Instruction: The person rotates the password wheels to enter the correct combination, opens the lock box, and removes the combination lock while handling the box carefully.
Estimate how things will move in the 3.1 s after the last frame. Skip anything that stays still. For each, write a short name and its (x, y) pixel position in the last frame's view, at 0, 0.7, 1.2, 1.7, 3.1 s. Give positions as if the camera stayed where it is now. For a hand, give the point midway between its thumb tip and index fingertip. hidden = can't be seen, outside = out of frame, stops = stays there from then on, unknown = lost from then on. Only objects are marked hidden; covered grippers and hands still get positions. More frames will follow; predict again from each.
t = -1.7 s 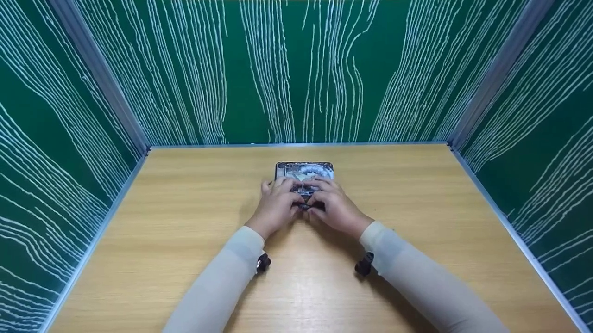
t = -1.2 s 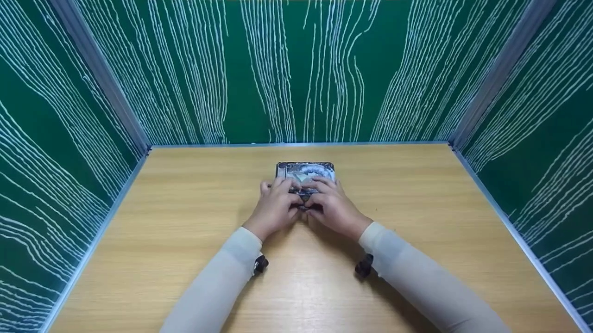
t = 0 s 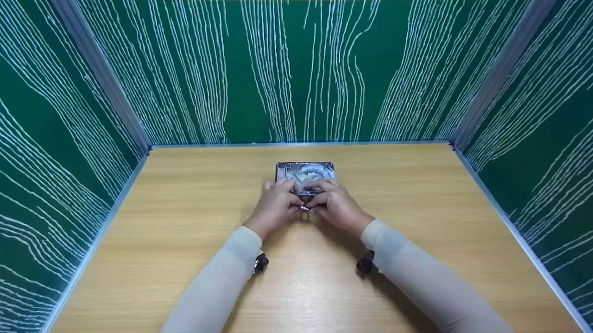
small metal combination padlock: (304, 208) (305, 208) (306, 207) (309, 208) (309, 228)
left hand: (316, 206) (317, 206) (315, 203) (318, 204) (318, 230)
right hand: (322, 206) (322, 206) (324, 204) (324, 206) (324, 229)

